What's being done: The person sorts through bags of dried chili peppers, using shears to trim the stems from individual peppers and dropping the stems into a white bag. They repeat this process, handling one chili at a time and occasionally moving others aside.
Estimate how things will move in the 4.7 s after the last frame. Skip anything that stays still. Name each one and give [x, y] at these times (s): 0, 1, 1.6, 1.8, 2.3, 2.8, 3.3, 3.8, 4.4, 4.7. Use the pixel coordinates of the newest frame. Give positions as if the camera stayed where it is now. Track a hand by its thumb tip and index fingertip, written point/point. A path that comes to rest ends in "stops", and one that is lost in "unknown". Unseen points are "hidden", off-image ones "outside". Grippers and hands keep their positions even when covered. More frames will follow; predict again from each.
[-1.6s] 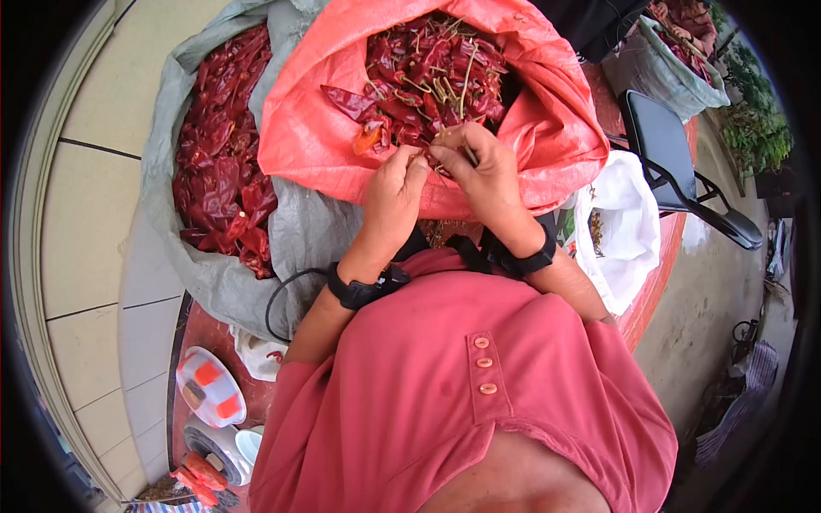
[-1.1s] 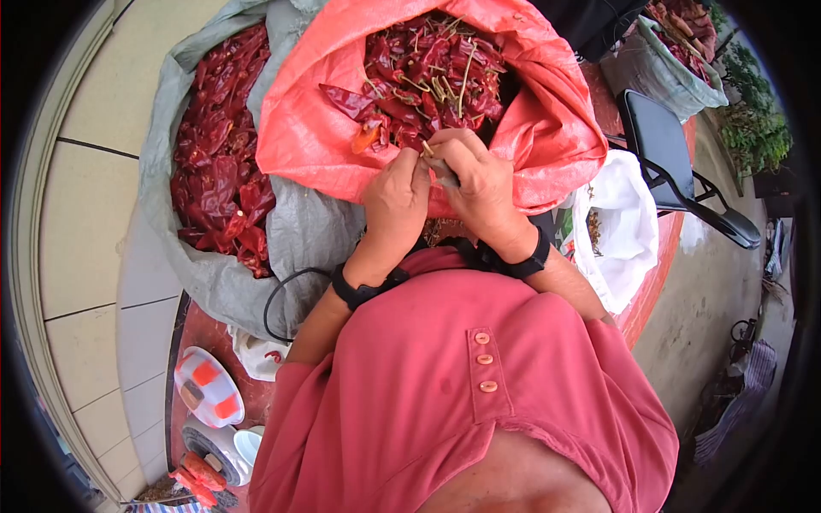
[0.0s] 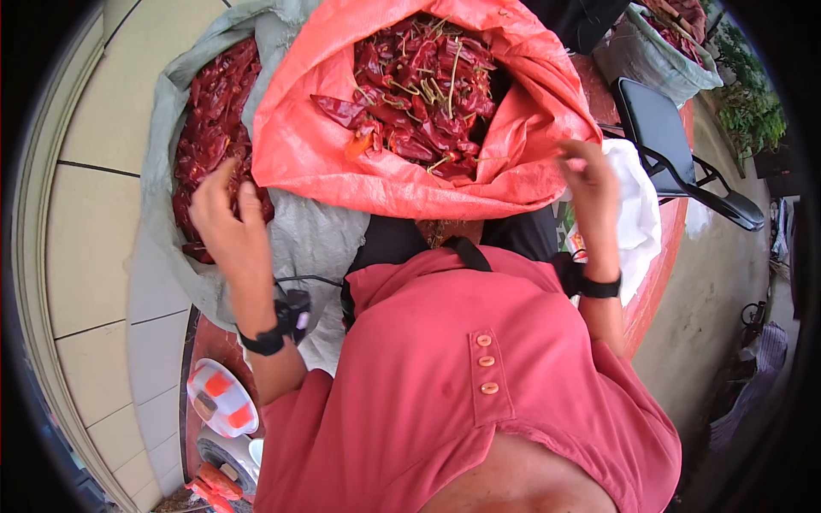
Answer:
small shears with blue handle: hidden [491, 134] [487, 153] [612, 131] [568, 141] [521, 154] [521, 146] [499, 151] [601, 146] [565, 129]
dried red chili: hidden [450, 141] [447, 166] [406, 165] hidden hidden hidden hidden hidden hidden
dried red chili: hidden hidden hidden hidden hidden [457, 150] [454, 152] [460, 167] [407, 176] hidden
left hand: [244, 184]/[227, 161] [459, 143]/[458, 136] [460, 168]/[467, 178] [407, 170]/[413, 148] [199, 175]/[174, 164] [463, 167]/[459, 130] [465, 158]/[452, 153] [475, 170]/[464, 160] [423, 183]/[415, 164] [217, 190]/[205, 173]
right hand: [559, 162]/[560, 143] [462, 125]/[452, 117] [469, 123]/[452, 126] [586, 114]/[578, 106] [566, 164]/[567, 141] [496, 155]/[495, 144] [482, 146]/[485, 133] [472, 134]/[467, 141] [574, 126]/[568, 118] [650, 181]/[655, 167]

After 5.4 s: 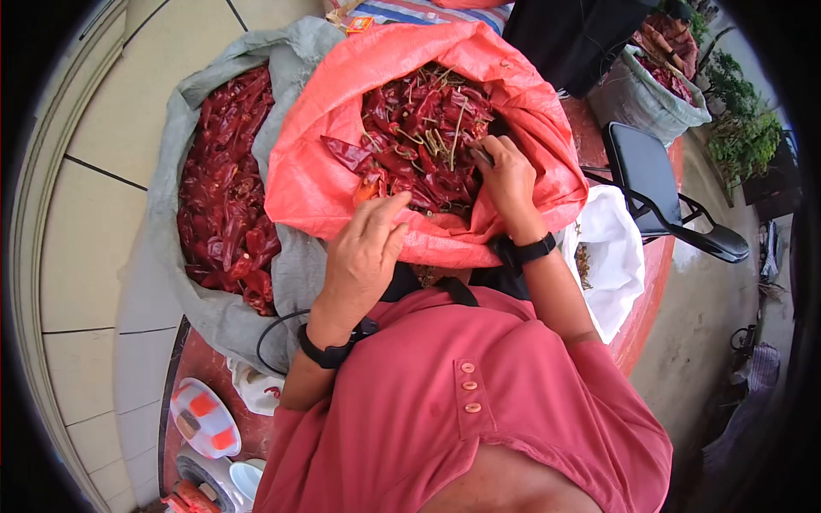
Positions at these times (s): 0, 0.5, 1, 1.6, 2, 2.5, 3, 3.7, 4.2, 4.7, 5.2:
small shears with blue handle: [482, 154] [524, 189] [498, 202] [487, 198] [484, 211] [481, 226] [492, 208] [484, 218] [501, 223] [465, 201] [441, 188]
dried red chili: hidden [471, 196] [447, 201] [454, 192] [440, 221] [445, 236] [445, 217] [447, 239] [444, 243] [198, 246] hidden
left hand: [405, 229]/[403, 196] [485, 219]/[485, 154] [460, 208]/[452, 181] [452, 193]/[445, 182] [459, 220]/[459, 211] [457, 242]/[448, 236] [473, 232]/[451, 179] [464, 246]/[456, 253] [456, 258]/[454, 254] [215, 232]/[191, 217] [393, 208]/[394, 189]
right hand: [476, 154]/[478, 146] [491, 192]/[491, 186] [463, 200]/[464, 188] [461, 187]/[468, 181] [451, 219]/[454, 211] [466, 211]/[461, 215] [461, 198]/[459, 197] [457, 210]/[457, 217] [492, 177]/[484, 190] [636, 235]/[634, 231] [440, 190]/[451, 184]

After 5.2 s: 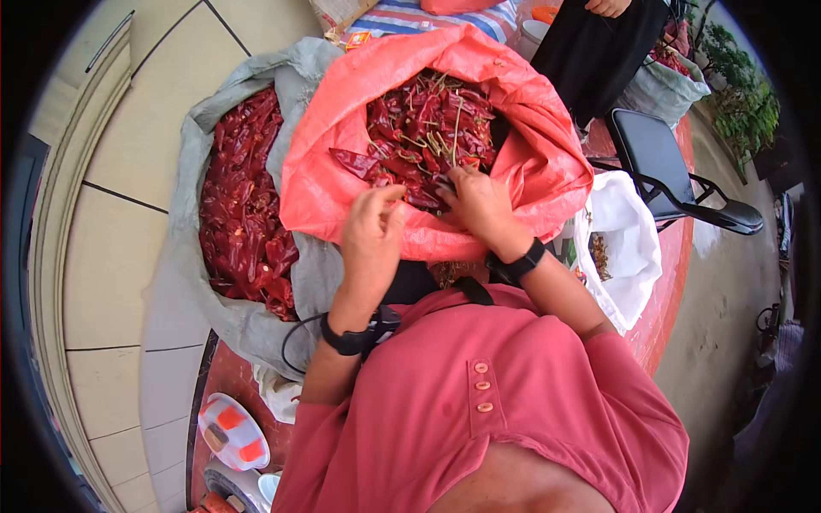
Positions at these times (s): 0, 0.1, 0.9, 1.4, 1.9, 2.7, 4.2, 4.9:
small shears with blue handle: [446, 187] [447, 186] [491, 185] [481, 205] [492, 202] hidden [493, 189] [463, 208]
dried red chili: hidden hidden [443, 188] [451, 202] [459, 203] [210, 244] hidden hidden
left hand: [399, 207]/[398, 189] [411, 208]/[409, 192] [453, 200]/[441, 172] [462, 202]/[457, 191] [468, 204]/[459, 202] [221, 228]/[197, 220] [452, 182]/[452, 174] [452, 196]/[446, 193]
right hand: [446, 189]/[456, 182] [446, 193]/[457, 184] [458, 186]/[457, 173] [458, 189]/[458, 185] [478, 174]/[472, 183] [648, 211]/[650, 199] [467, 185]/[467, 175] [451, 200]/[450, 184]

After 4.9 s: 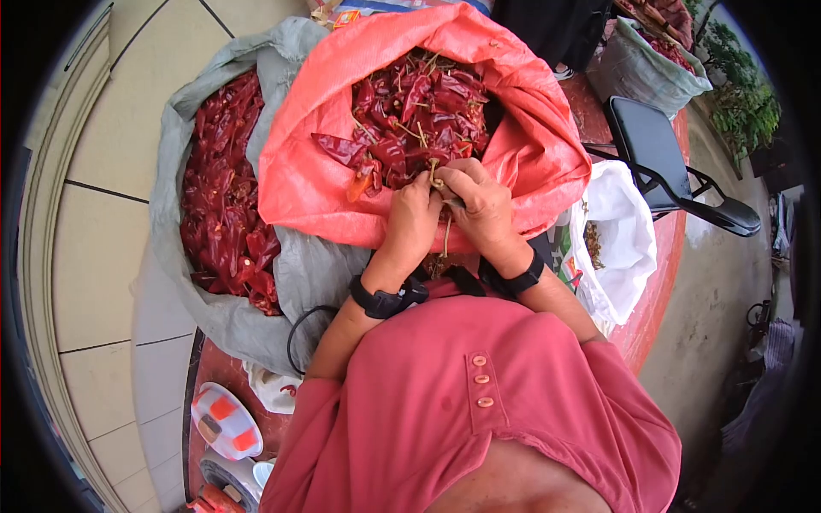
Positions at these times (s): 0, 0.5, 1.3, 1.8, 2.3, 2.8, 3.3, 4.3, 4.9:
small shears with blue handle: [454, 199] [477, 199] [493, 194] [482, 188] [477, 193] [581, 168] hidden hidden hidden
long-stemmed dried chili sprig: [437, 187] [455, 186] [435, 190] [431, 194] [441, 207] [396, 228] hidden hidden hidden
left hand: [442, 185]/[435, 181] [455, 191]/[446, 190] [448, 197]/[428, 183] [450, 198]/[441, 178] [453, 215]/[446, 197] [408, 230]/[411, 200] [211, 225]/[180, 210] [439, 259]/[444, 253] [431, 261]/[439, 257]
right hand: [441, 189]/[440, 173] [467, 161]/[458, 171] [476, 164]/[471, 177] [447, 187]/[448, 179] [455, 171]/[453, 180] [577, 139]/[563, 134] [630, 230]/[631, 222] [514, 259]/[516, 256] [553, 217]/[548, 211]

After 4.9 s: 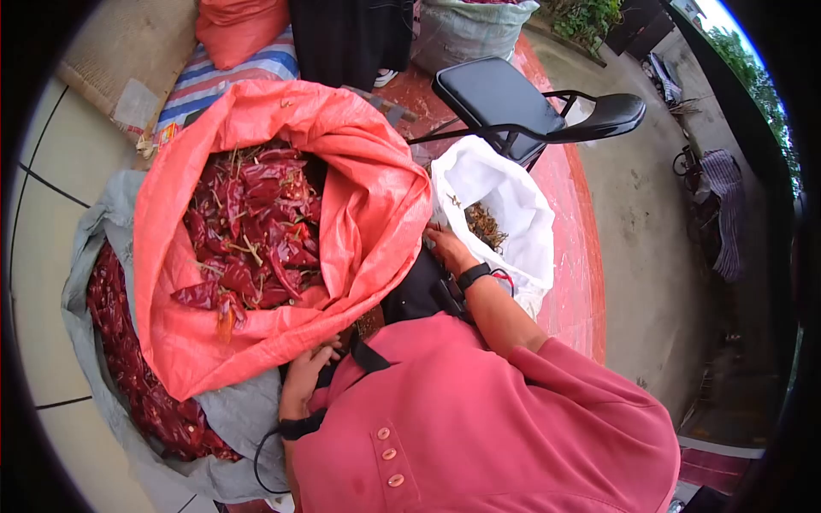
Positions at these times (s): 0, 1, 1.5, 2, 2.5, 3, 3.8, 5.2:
small shears with blue handle: hidden hidden [293, 243] [285, 267] [276, 298] [318, 257] [352, 257] [299, 273]
dried red chili: hidden hidden [281, 255] [238, 272] [269, 302] [295, 316] [244, 251] [267, 291]
left hand: [330, 346]/[336, 337] [318, 360]/[320, 348] [323, 357]/[326, 346] [267, 352]/[251, 326] [286, 298]/[281, 288] [301, 325]/[294, 308] [248, 249]/[240, 242] [270, 286]/[245, 252]
right hand: [426, 230]/[421, 225] [437, 268]/[442, 271] [288, 252]/[271, 234] [250, 256]/[246, 252] [251, 296]/[242, 291] [285, 242]/[281, 242] [338, 260]/[335, 248] [264, 263]/[269, 269]

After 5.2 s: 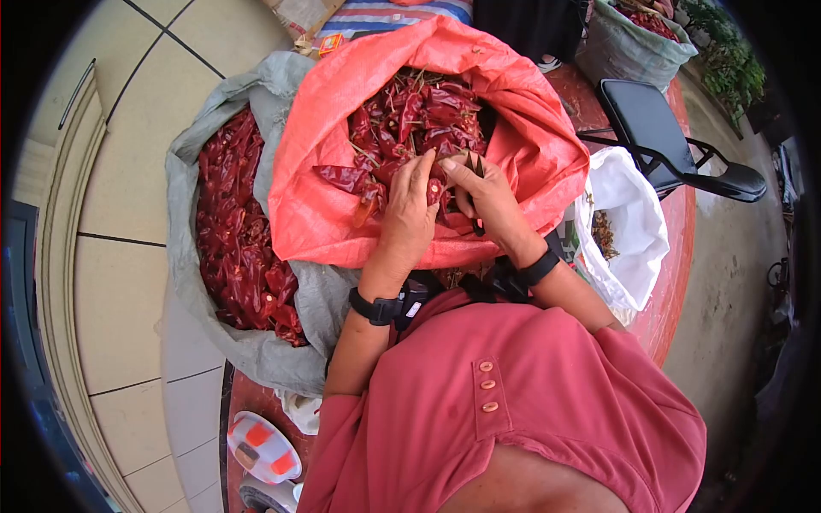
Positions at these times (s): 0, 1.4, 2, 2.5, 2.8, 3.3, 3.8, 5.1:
small shears with blue handle: [475, 186] hidden [563, 196] [509, 213] [459, 169] [461, 203] [468, 208] [510, 195]
dried red chili: [434, 191] [286, 271] hidden hidden hidden hidden hidden hidden
dried red chili: [436, 169] [278, 252] hidden hidden hidden hidden hidden hidden
broad pointed dark red chili: [340, 177] [340, 177] [344, 174] [349, 171] [399, 169] [420, 200] [433, 214] [448, 206]
left hand: [436, 189]/[430, 149] [299, 239]/[274, 221] [359, 196]/[360, 165] [344, 187]/[337, 169] [394, 175]/[389, 158] [445, 206]/[444, 191] [459, 207]/[461, 213] [457, 205]/[449, 183]
right hand: [447, 164]/[445, 173] [623, 157]/[627, 150] [548, 190]/[546, 180] [492, 213]/[487, 202] [418, 177]/[412, 159] [429, 190]/[423, 184] [448, 165]/[435, 179] [481, 192]/[476, 183]

